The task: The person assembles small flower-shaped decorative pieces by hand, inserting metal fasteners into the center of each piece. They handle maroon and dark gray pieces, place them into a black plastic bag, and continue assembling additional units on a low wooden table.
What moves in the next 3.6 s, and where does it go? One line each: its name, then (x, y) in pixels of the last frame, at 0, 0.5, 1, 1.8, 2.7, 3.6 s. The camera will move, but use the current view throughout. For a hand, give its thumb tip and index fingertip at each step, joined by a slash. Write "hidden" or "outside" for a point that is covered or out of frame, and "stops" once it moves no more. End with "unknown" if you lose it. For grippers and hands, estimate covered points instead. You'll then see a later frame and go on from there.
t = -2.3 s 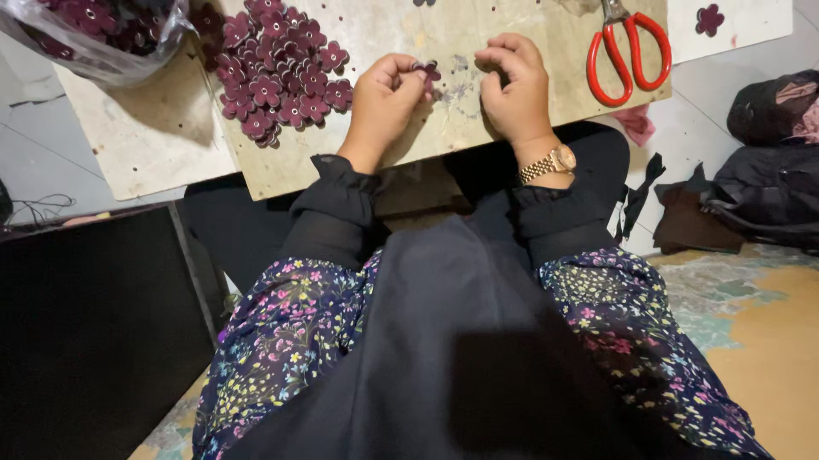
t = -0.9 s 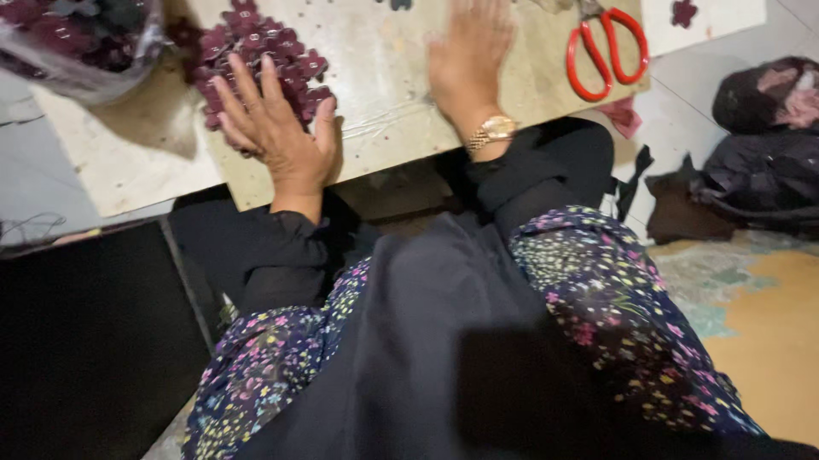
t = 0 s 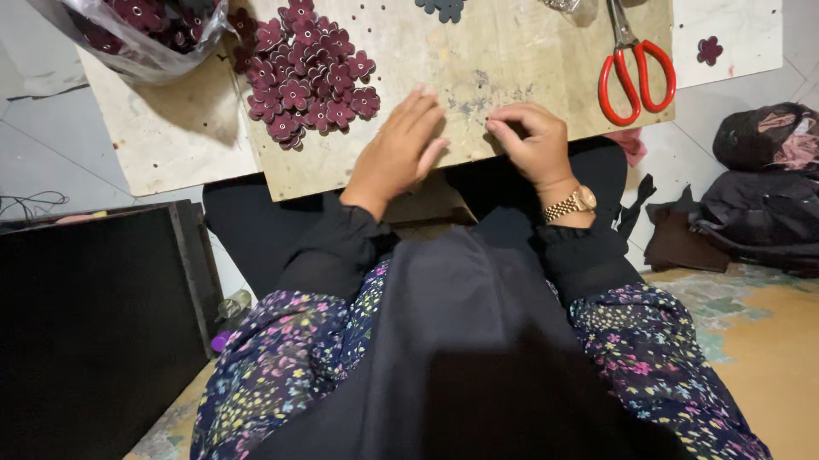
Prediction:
small clear bag of metal fasteners: (566, 6) (566, 6) (566, 6) (566, 6) (566, 6) (454, 41)
small bunch of gray and maroon flower pieces: (442, 9) hidden hidden outside (459, 75) (472, 99)
left hand: (442, 140)/(436, 104) (443, 64)/(411, 21) (433, 47)/(392, 17) (459, 74)/(381, 2) (476, 121)/(430, 35) (450, 78)/(426, 43)
right hand: (494, 123)/(497, 116) (529, 443)/(531, 450) (500, 449)/outside outside (470, 55)/(476, 17) (469, 17)/(483, 30)

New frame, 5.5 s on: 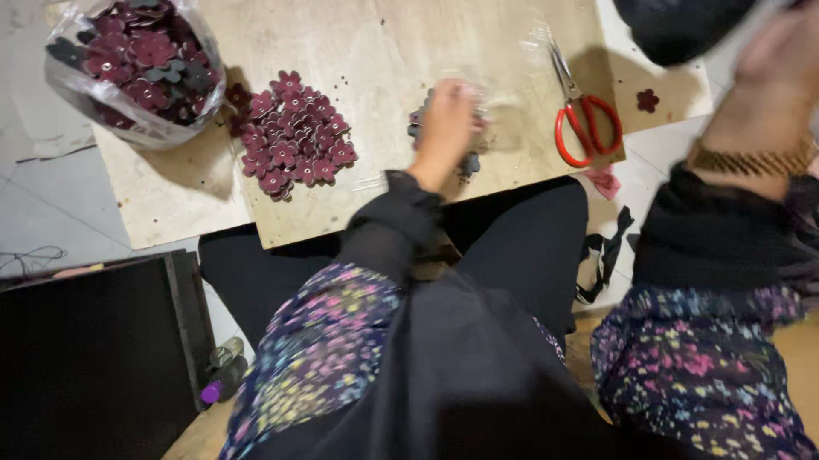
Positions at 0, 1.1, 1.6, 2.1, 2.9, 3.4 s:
black plastic bag: (678, 28) (436, 108) (366, 121) (409, 102) (438, 92) (426, 91)
small clear bag of metal fasteners: (493, 102) hidden (526, 96) stops
left hand: (469, 89)/(472, 88) (360, 133)/(384, 113) (293, 123)/(287, 88) (396, 71)/(348, 13) (471, 155)/(370, 71) (450, 161)/(379, 107)
right hand: (779, 6)/outside (526, 108)/(536, 98) (475, 136)/(478, 118) (477, 120)/(497, 89) (504, 110)/(514, 87) (419, 103)/(426, 54)

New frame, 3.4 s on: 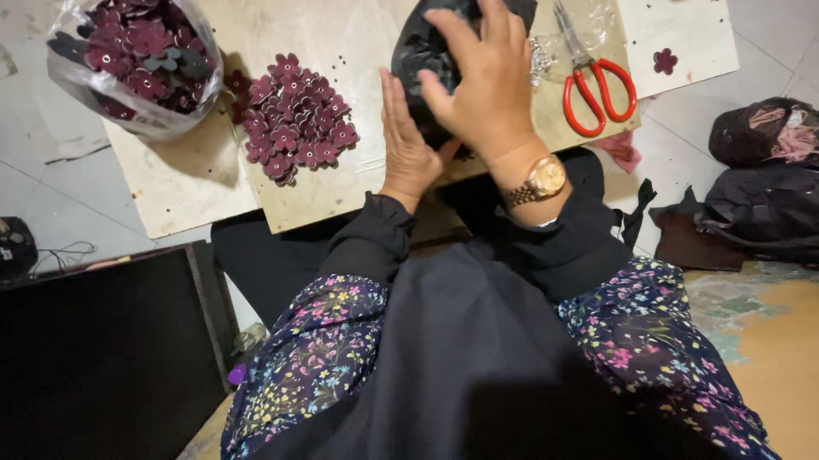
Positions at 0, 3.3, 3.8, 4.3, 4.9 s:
black plastic bag: (438, 61) (502, 31) (516, 36) (462, 47) (436, 31)
left hand: (466, 134)/(390, 81) (401, 65)/(401, 53) (409, 72)/(411, 51) (386, 47)/(399, 46) (384, 42)/(388, 28)

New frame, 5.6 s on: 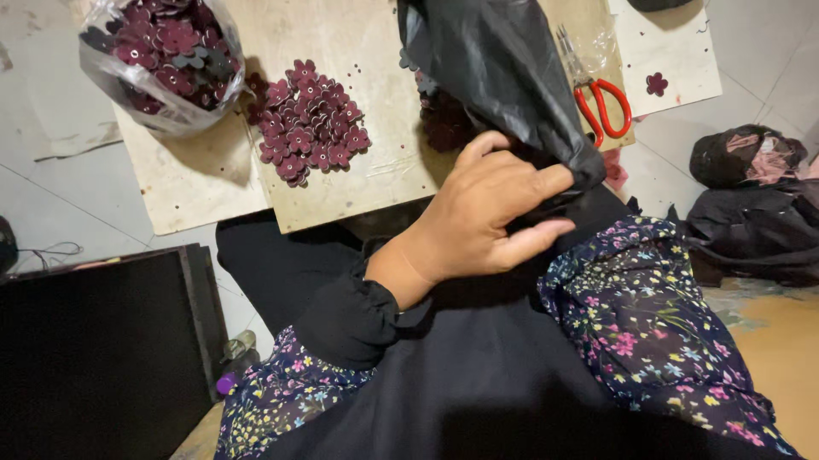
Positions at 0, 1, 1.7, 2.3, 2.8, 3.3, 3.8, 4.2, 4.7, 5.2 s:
black plastic bag: (493, 77) (463, 82) (356, 168) (376, 163) (322, 191) (256, 215) (209, 235) (185, 193) (144, 222) (160, 190)
pile of maroon flower pieces: (307, 121) (307, 121) (307, 121) (307, 121) (307, 121) (307, 121) (307, 121) (307, 121) (307, 121) (278, 128)
left hand: (551, 220)/(563, 175) (368, 171)/(374, 119) (293, 135)/(278, 100) (336, 209)/(311, 139) (322, 220)/(239, 154) (174, 236)/(158, 230) (113, 263)/(93, 249) (71, 271)/(70, 247) (116, 295)/(29, 322) (193, 256)/(88, 263)
right hand: (456, 79)/(445, 54) (489, 73)/(469, 53) (438, 200)/(429, 177) (435, 87)/(435, 88) (374, 290)/(342, 286) (413, 195)/(410, 181) outside (395, 459)/outside (280, 282)/(262, 263) (311, 174)/(300, 120)

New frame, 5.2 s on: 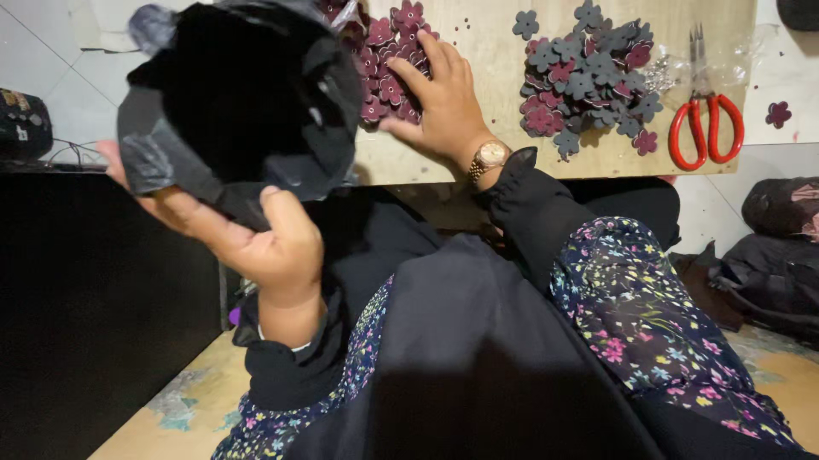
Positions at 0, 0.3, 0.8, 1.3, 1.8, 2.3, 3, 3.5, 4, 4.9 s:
black plastic bag: (241, 109) (326, 114) (321, 125) (227, 121) (316, 116) (291, 246) (320, 217) (312, 135) (259, 129) (288, 157)
pile of maroon flower pieces: (390, 64) (407, 30) (407, 24) (407, 24) (407, 24) (407, 24) (409, 75) (464, 28) (306, 98) (325, 203)
handful of maroon, gray-backed flower pieces: hidden hidden (456, 30) (360, 96) hidden hidden hidden hidden hidden hidden
pair of maroon flower pieces: hidden hidden hidden hidden hidden hidden hidden hidden (453, 85) (436, 84)
left hand: (256, 196)/(149, 182) (293, 167)/(186, 126) (302, 157)/(202, 105) (319, 156)/(237, 104) (309, 200)/(209, 161) (315, 288)/(216, 237) (323, 259)/(241, 198) (302, 194)/(229, 114) (300, 197)/(224, 120) (264, 238)/(168, 186)
right hand: (386, 126)/(394, 60) (412, 87)/(409, 53) (451, 35)/(459, 12) (373, 100)/(361, 56) (294, 158)/(328, 68) (407, 69)/(440, 5) (373, 96)/(379, 66) (436, 16)/(448, 13) (275, 117)/(282, 71) (422, 91)/(439, 73)

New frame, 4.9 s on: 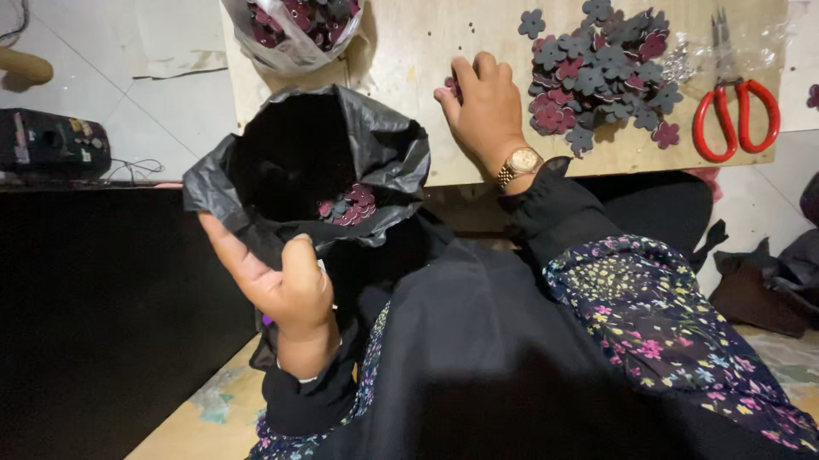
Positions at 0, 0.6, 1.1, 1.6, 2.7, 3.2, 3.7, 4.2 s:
black plastic bag: (314, 166) (312, 170) (444, 119) hidden outside stops
clear plastic bag of flower pieces: (294, 28) (294, 28) (294, 28) (294, 28) outside (473, 80) (429, 118) (443, 105)
pair of maroon flower pieces: (454, 87) (430, 114) hidden hidden hidden hidden hidden hidden
left hand: (298, 241)/(213, 197) (322, 231)/(249, 180) (361, 148)/(267, 82) unknown
right hand: (442, 95)/(457, 75) (373, 113)/(408, 108) (496, 144)/(508, 106) (479, 163)/(493, 132) (494, 148)/(506, 126) (411, 145)/(407, 105) (427, 147)/(419, 74) (436, 155)/(431, 76)

